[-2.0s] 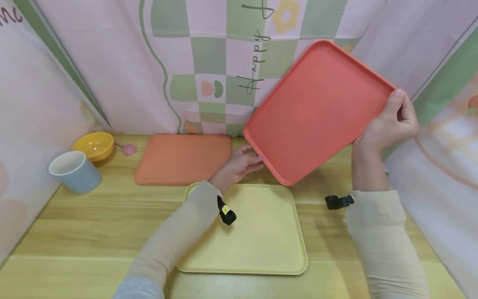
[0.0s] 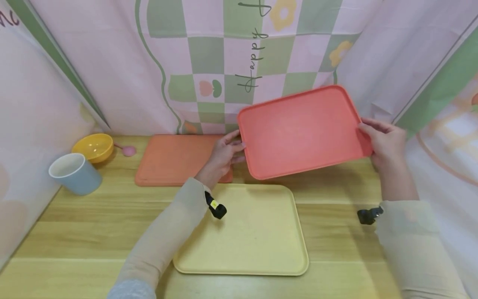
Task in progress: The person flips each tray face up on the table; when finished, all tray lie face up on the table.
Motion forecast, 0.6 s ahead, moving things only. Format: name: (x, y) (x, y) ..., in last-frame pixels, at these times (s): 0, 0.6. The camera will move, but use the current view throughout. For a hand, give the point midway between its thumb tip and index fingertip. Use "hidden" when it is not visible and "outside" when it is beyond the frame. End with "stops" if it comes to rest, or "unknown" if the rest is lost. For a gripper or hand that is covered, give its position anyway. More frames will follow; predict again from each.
right hand: (366, 120) (362, 135)

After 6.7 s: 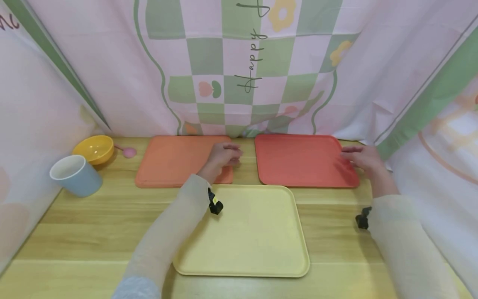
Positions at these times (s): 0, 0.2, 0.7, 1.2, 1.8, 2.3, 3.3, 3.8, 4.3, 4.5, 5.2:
left hand: (250, 149) (245, 148) (231, 148) (222, 149) (207, 150) (197, 151) (172, 152) (160, 152) (151, 152) stops
right hand: (346, 152) (343, 150) (323, 148) (306, 150) (291, 149) (279, 150) (256, 145) (247, 146) (244, 149) (244, 150) (244, 154)

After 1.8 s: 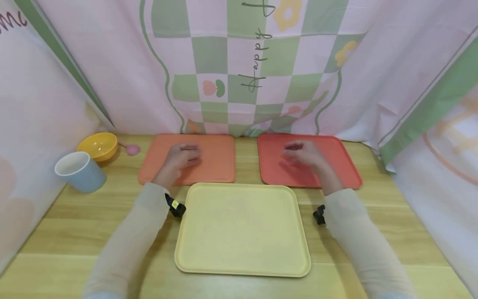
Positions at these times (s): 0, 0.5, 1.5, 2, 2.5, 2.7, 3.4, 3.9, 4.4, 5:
left hand: (209, 148) (200, 150) (175, 151) (163, 151) (154, 150) stops
right hand: (294, 149) (281, 149) (259, 144) (250, 146) (247, 149) (246, 150) (246, 153) stops

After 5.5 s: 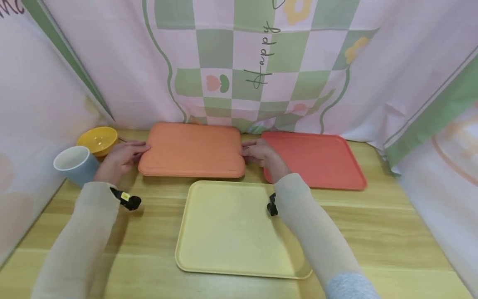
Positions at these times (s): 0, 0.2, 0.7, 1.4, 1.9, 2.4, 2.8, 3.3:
orange tray: (193, 150) (195, 147) (197, 140) (200, 132) (202, 128) (217, 124) (228, 121) hidden
left hand: (160, 143) (160, 141) (162, 125) (169, 110) (181, 101) (206, 89) (226, 81) unknown
right hand: (250, 149) (253, 147) (257, 145) (258, 137) (232, 129) (216, 119) (226, 109) unknown

